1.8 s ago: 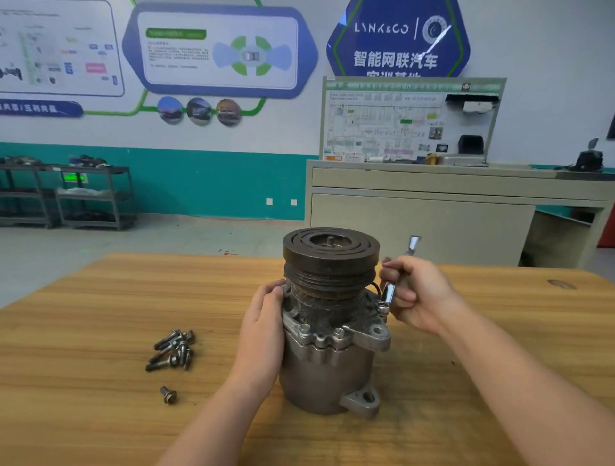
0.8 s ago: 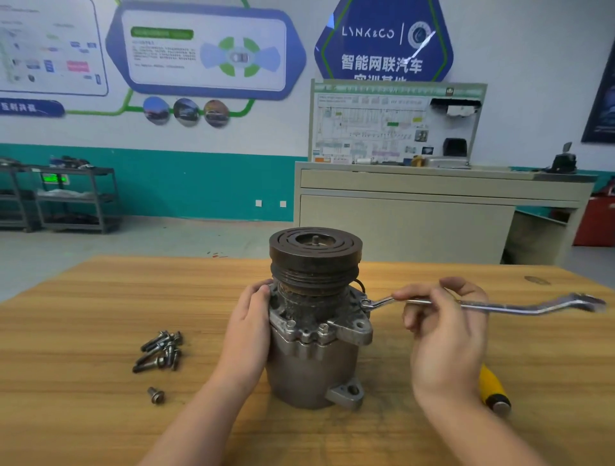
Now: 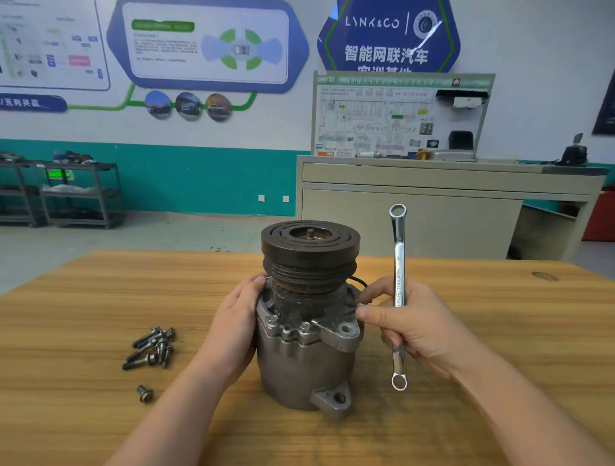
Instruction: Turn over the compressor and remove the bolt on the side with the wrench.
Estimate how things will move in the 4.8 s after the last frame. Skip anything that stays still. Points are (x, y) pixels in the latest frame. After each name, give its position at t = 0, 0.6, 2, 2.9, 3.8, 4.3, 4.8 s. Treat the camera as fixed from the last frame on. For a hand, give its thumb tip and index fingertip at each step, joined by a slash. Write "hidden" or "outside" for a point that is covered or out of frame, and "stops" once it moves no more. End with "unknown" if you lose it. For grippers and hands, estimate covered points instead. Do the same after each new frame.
silver double-ended ring wrench: (399, 296) (404, 303) (406, 302) (403, 309) (396, 319) stops
right hand: (357, 316)/(355, 307) (360, 305)/(351, 299) (360, 303)/(351, 301) (355, 307)/(356, 302) (354, 308)/(356, 310) (358, 312)/(352, 308) (356, 307)/(355, 306)

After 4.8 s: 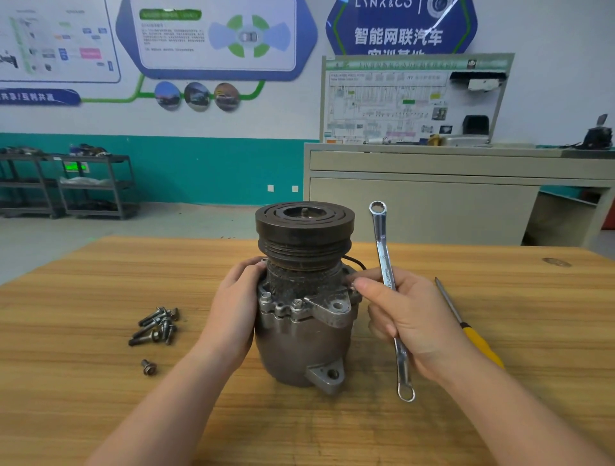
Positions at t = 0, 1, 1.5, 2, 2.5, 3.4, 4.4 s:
silver double-ended ring wrench: (391, 298) (220, 315) (238, 308) (241, 308) stops
left hand: (264, 264)/(280, 259) (224, 230)/(215, 276) (219, 237)/(225, 276) (214, 244)/(219, 273) (214, 243)/(221, 274) (214, 243)/(223, 270) (216, 242)/(228, 279)
right hand: (349, 285)/(349, 285) (353, 287)/(353, 285) (358, 279)/(349, 273) (348, 283)/(347, 278) stops

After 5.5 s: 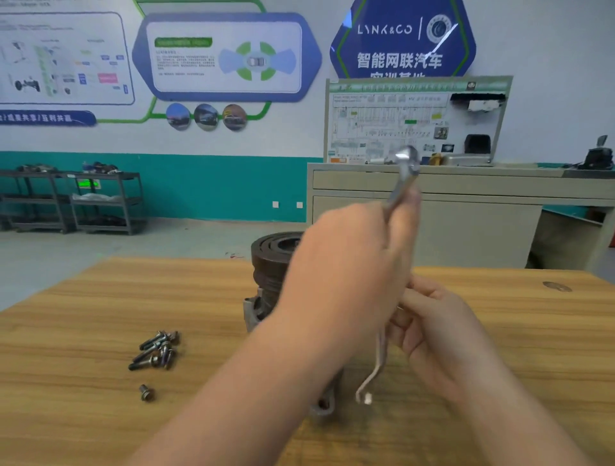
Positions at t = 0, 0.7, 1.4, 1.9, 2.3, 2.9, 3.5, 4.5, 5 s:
silver double-ended ring wrench: (386, 274) (411, 289) (399, 285) (409, 338) (398, 371) (471, 379) (501, 333) (457, 356) (466, 309)
grey metal compressor with pulley: (279, 312) (279, 312) (279, 312) (279, 312) (288, 326) (287, 343) (287, 339) (278, 343) (281, 341)
short steel bolt: (288, 335) (288, 335) (288, 335) (288, 335) (281, 334) (344, 334) (347, 323) (346, 321) (359, 307)
left hand: (422, 177)/(395, 259) (404, 283)/(398, 288) (140, 338)/(136, 352) (169, 302)/(160, 304) (300, 355)/(287, 276) (335, 346)/(212, 286) (292, 373)/(252, 279) (287, 366)/(247, 291) (289, 373)/(248, 288)
right hand: (381, 289)/(377, 283) (410, 268)/(399, 280) (395, 276)/(376, 286) (372, 311)/(363, 315) (351, 332)/(360, 308) (457, 346)/(453, 350) (454, 299)/(448, 305) (420, 310)/(416, 310) (436, 282)/(414, 288)

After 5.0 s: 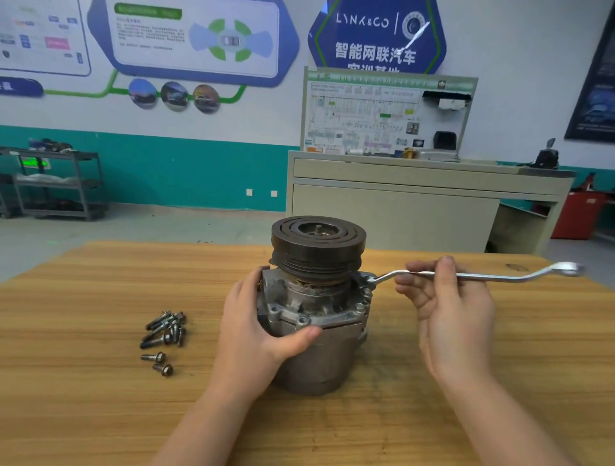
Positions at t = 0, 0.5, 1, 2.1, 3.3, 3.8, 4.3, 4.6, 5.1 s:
silver double-ended ring wrench: (471, 277) (397, 321) (432, 249) (418, 285) (415, 285) (415, 288) (420, 289) stops
short steel bolt: (369, 282) (369, 287) (368, 293) (367, 292) (364, 292) (361, 294) (367, 290) stops
left hand: (325, 334)/(273, 263) (319, 329)/(274, 264) (318, 327)/(277, 265) stops
right hand: (443, 256)/(425, 261) (373, 296)/(362, 290) (420, 227)/(421, 236) (358, 291)/(373, 300) (357, 292)/(371, 299) (356, 292)/(370, 295) (358, 288)/(369, 288) (364, 288)/(371, 293) (360, 292)/(365, 291)

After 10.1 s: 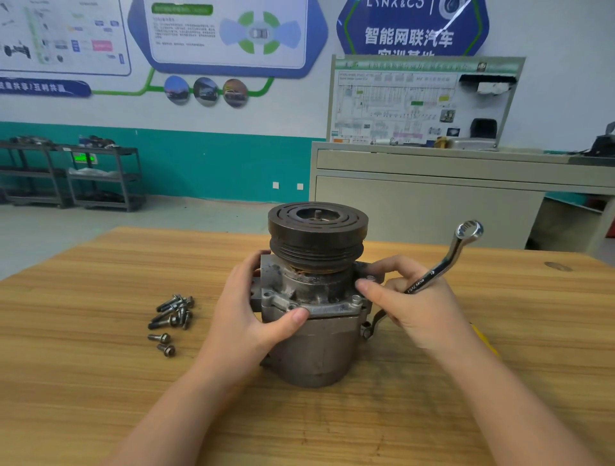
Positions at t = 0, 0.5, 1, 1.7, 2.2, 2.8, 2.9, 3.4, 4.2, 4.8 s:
silver double-ended ring wrench: (422, 282) (437, 283) (428, 282) (438, 289) (427, 289) (424, 287) (432, 293) (426, 287) (435, 289) (443, 281)
short steel bolt: (362, 282) (371, 281) (365, 281) (370, 280) (370, 279) (369, 280) (370, 281) (369, 279) (370, 281) (382, 267)
left hand: (307, 313)/(279, 249) (303, 309)/(278, 245) (305, 311)/(281, 248) (304, 312)/(278, 247) (304, 310)/(279, 247) (304, 311)/(277, 247) (303, 312)/(278, 247) (303, 310)/(280, 248) (303, 311)/(277, 246) (303, 301)/(260, 238)
right hand: (355, 282)/(362, 278) (374, 277)/(363, 267) (359, 281)/(365, 279) (371, 277)/(367, 273) (360, 282)/(370, 282) (358, 280)/(368, 279) (363, 280)/(363, 280) (360, 279)/(371, 275) (373, 279)/(374, 265) (376, 260)/(379, 264)

